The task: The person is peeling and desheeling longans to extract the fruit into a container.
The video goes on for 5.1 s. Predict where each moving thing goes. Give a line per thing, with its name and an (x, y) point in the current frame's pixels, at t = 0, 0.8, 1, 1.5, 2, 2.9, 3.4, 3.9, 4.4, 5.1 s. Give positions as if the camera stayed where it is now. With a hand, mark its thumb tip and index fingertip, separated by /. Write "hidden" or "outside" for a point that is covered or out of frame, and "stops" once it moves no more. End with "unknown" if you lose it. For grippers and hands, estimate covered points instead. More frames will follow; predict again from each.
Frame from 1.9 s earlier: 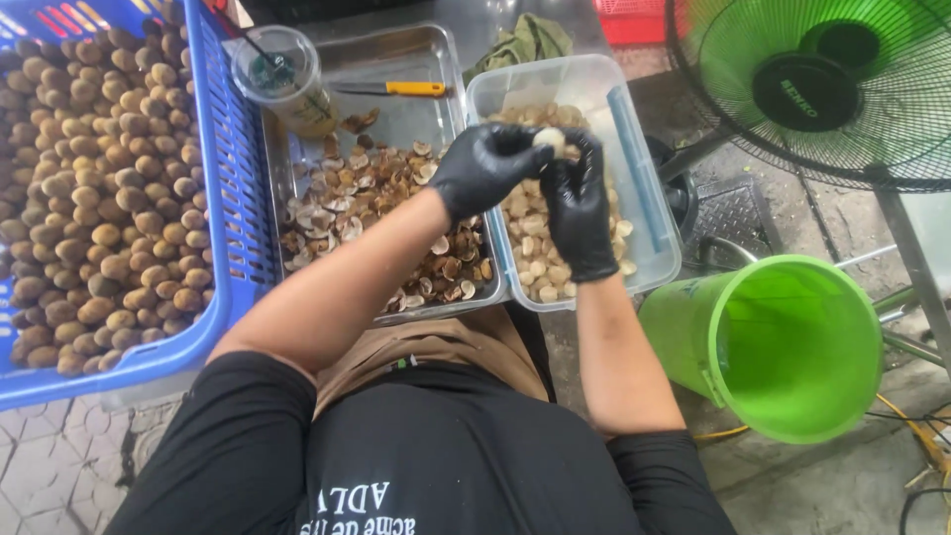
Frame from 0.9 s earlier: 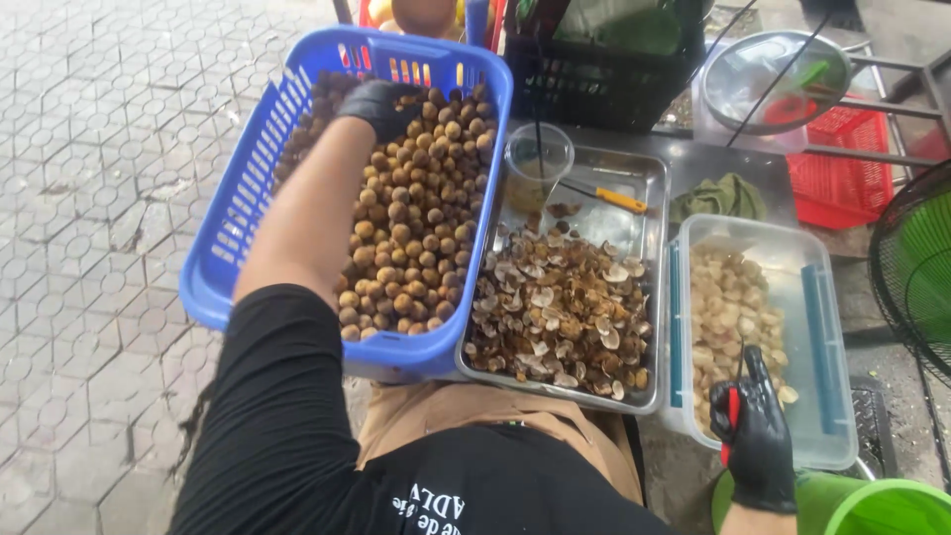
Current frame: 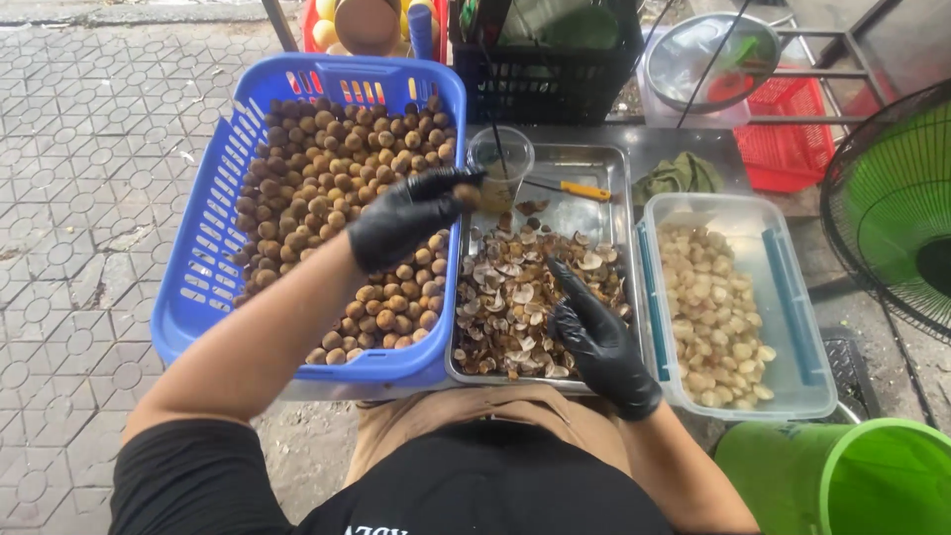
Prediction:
small red-handled knife: (649, 360) (514, 308) hidden hidden hidden (516, 310) (551, 314) (560, 310) (570, 313) (557, 303)
longan: (467, 195) (502, 288) (502, 286) (511, 283) (509, 284) (497, 288) (505, 291) (506, 291) (516, 291) (518, 298)
left hand: (465, 199)/(482, 177) (501, 302)/(502, 271) (504, 304)/(505, 272) (503, 301)/(515, 263) (507, 301)/(512, 262) (497, 303)/(494, 273) (506, 309)/(500, 284) (498, 302)/(503, 274) (510, 303)/(514, 270) (507, 307)/(512, 278)
right hand: (555, 317)/(555, 264) (524, 325)/(519, 287) (523, 316)/(513, 284) (570, 303)/(577, 269) (550, 331)/(548, 285) (524, 335)/(509, 295) (524, 308)/(520, 290) (530, 306)/(531, 303) (538, 304)/(536, 285) (538, 302)/(542, 290)

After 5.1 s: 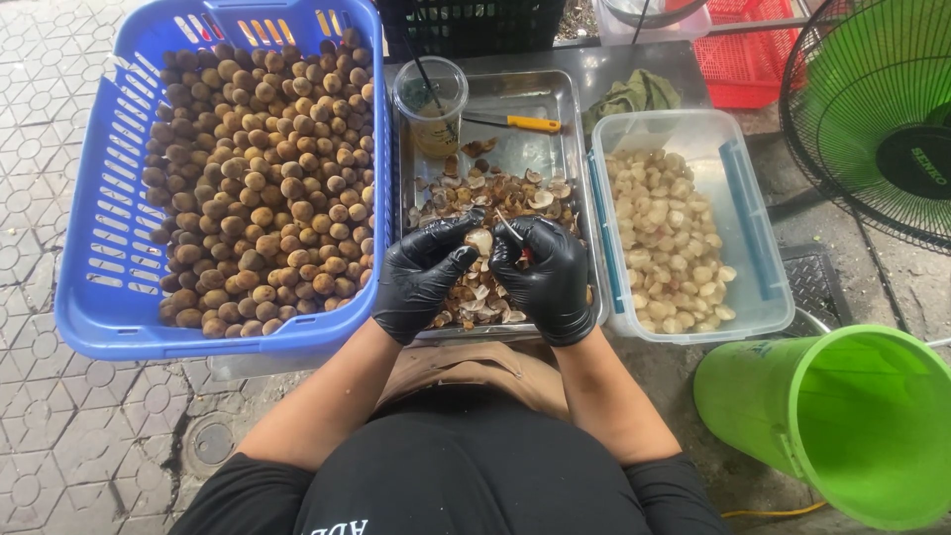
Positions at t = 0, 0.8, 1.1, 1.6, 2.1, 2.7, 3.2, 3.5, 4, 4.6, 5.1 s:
small red-handled knife: (517, 242) (534, 242) (537, 244) (515, 250) (513, 250) (534, 253) (498, 246) (474, 241) (480, 235) (500, 246) (515, 255)
longan: (478, 242) (469, 229) (469, 225) (476, 243) (478, 256) (486, 250) (473, 227) (470, 230) (471, 234) (459, 225) (480, 247)
left hand: (469, 254)/(471, 224) (460, 230)/(478, 209) (457, 235)/(469, 204) (479, 259)/(470, 209) (480, 270)/(482, 226) (486, 255)/(496, 229) (465, 226)/(478, 218) (456, 230)/(470, 219) (466, 236)/(471, 213) (468, 237)/(464, 204) (482, 264)/(484, 235)
right hand: (499, 244)/(500, 230) (513, 246)/(510, 241) (519, 241)/(525, 195) (496, 255)/(496, 230) (499, 260)/(501, 241) (510, 250)/(507, 247) (515, 253)/(515, 209) (496, 267)/(486, 224) (497, 257)/(487, 225) (508, 258)/(507, 220) (499, 255)/(495, 240)

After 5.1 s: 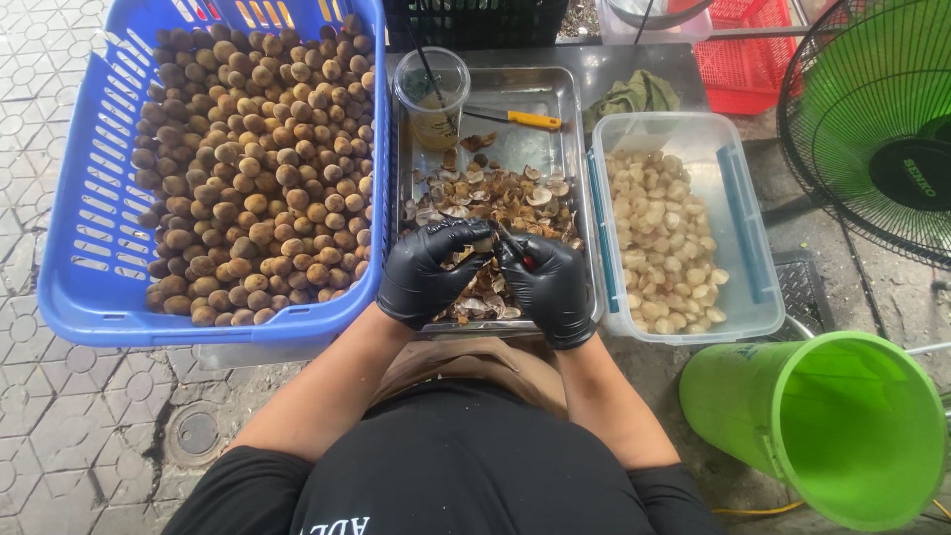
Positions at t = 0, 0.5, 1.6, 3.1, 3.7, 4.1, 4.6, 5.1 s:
small red-handled knife: (517, 251) (520, 248) (559, 254) hidden (671, 254) (588, 260) (564, 270) (557, 284)
longan: (483, 242) (485, 248) (487, 205) (716, 239) hidden hidden hidden hidden
left hand: (484, 259)/(487, 231) (487, 260)/(491, 237) (483, 220)/(478, 189) (705, 243)/(705, 210) (384, 133)/(382, 121) (201, 189)/(185, 170) (338, 242)/(304, 186) (328, 214)/(339, 193)
right hand: (501, 251)/(497, 236) (501, 254)/(500, 249) (542, 245)/(546, 225) (721, 262)/(732, 226) (686, 228)/(678, 183) (578, 234)/(576, 191) (552, 246)/(548, 201) (548, 264)/(543, 218)

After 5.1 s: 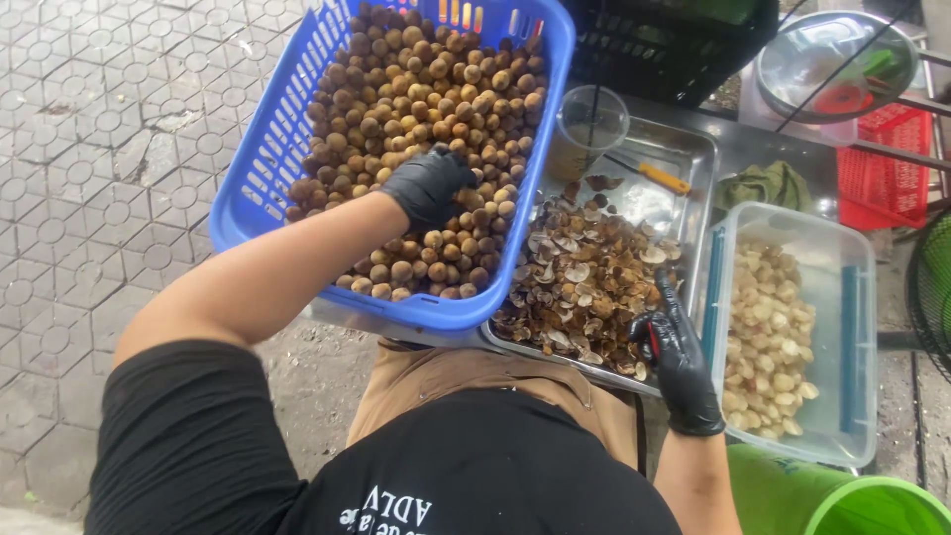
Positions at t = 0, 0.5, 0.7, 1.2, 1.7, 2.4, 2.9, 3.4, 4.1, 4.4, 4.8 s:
small red-handled knife: (652, 340) (639, 325) (633, 318) (616, 298) (621, 294) hidden hidden hidden (628, 324) (638, 323) (638, 322)
longan: hidden (570, 264) (593, 264) (611, 280) (607, 286) (593, 275) (587, 267) (595, 289) (590, 299) (592, 290) (591, 288)
left hand: (449, 200)/(465, 184) (567, 286)/(586, 229) (586, 274)/(604, 249) (600, 284)/(619, 259) (603, 290)/(617, 260) (588, 291)/(605, 261) (582, 285)/(591, 247) (589, 307)/(605, 275) (585, 317)/(596, 284) (580, 299)/(588, 262) (580, 292)/(589, 272)
right hand: (652, 318)/(658, 272) (609, 328)/(622, 277) (620, 333)/(642, 279) (620, 329)/(642, 286) (620, 318)/(631, 283) (620, 308)/(632, 275) (626, 317)/(636, 277) (599, 344)/(592, 299) (603, 312)/(604, 296) (611, 310)/(610, 302) (616, 312)/(613, 295)

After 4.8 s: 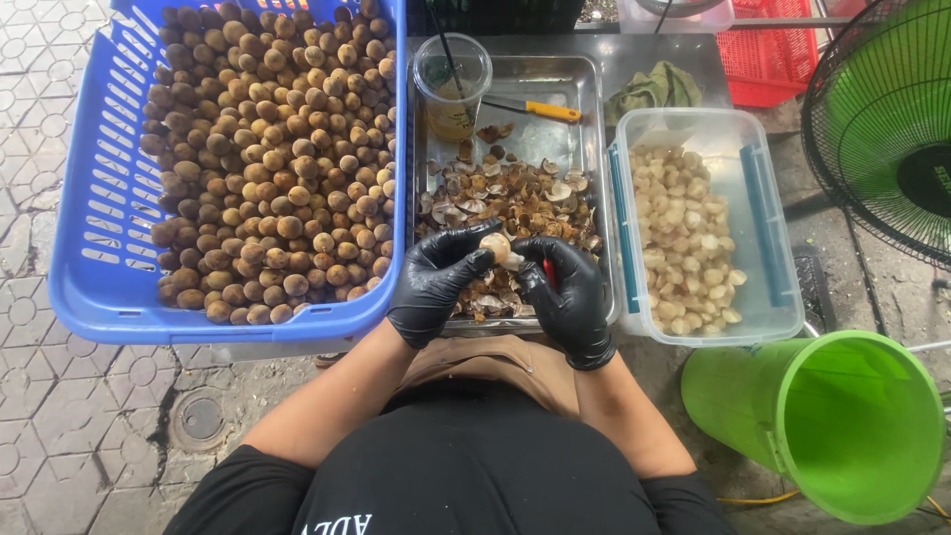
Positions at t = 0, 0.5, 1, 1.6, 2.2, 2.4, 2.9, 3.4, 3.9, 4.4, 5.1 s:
small red-handled knife: (547, 267) (538, 264) (543, 265) (552, 269) (558, 281) (562, 278) (616, 244) (570, 239) hidden hidden (725, 288)
longan: (495, 248) (498, 257) (496, 258) (487, 266) (490, 275) (487, 273) (497, 239) (555, 230) (600, 244) (714, 245) hidden
left hand: (486, 256)/(491, 232) (492, 269)/(493, 244) (469, 234)/(503, 227) (496, 275)/(509, 255) (510, 281)/(517, 261) (504, 286)/(517, 271) (504, 258)/(522, 219) (542, 237)/(551, 211) (600, 250)/(609, 222) (680, 247)/(688, 227) (328, 123)/(308, 77)
right hand: (525, 265)/(515, 249) (518, 258)/(516, 242) (518, 260)/(517, 253) (527, 266)/(526, 259) (529, 278)/(530, 276) (539, 277)/(538, 271) (595, 239)/(592, 238) (576, 274)/(573, 227) (613, 285)/(611, 246) (697, 282)/(718, 249) (735, 265)/(741, 226)

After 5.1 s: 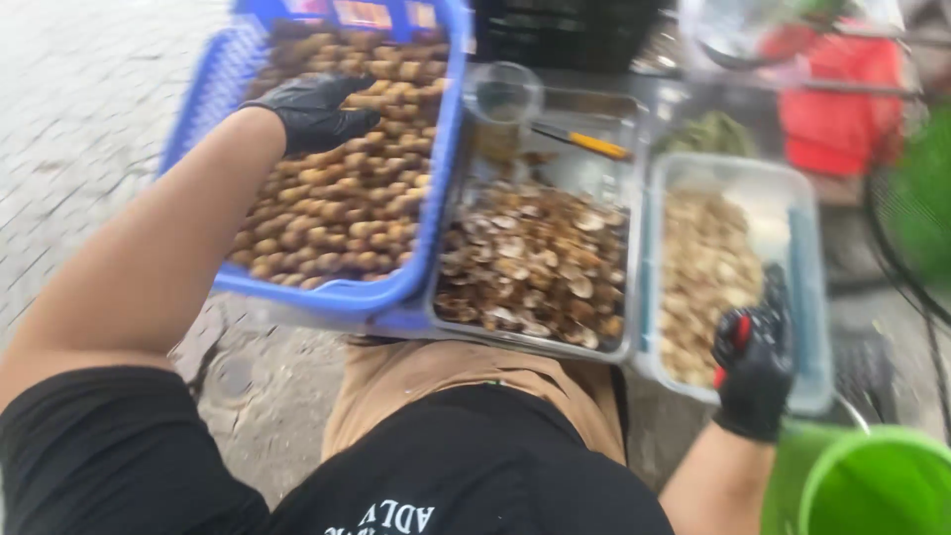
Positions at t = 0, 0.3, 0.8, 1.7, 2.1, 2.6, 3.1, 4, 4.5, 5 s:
small red-handled knife: (740, 333) (690, 319) (665, 327) (498, 272) hidden hidden hidden (559, 305) (554, 284) (546, 300)
longan: hidden hidden hidden (492, 251) (508, 262) (499, 250) (491, 258) (524, 268) (528, 271) (518, 264)
left hand: (377, 120)/(369, 80) (277, 163)/(269, 140) (332, 157)/(325, 133) (486, 268)/(495, 233) (494, 270)/(511, 242) (495, 268)/(502, 226) (491, 277)/(497, 242) (520, 293)/(523, 255) (513, 286)/(512, 255) (500, 257)/(519, 251)
right hand: (753, 310)/(767, 272) (696, 295)/(708, 252) (671, 296)/(683, 251) (508, 297)/(513, 251) (529, 298)/(532, 260) (559, 295)/(561, 254) (518, 317)/(512, 269) (540, 290)/(549, 266) (539, 298)/(558, 271) (543, 285)/(544, 276)

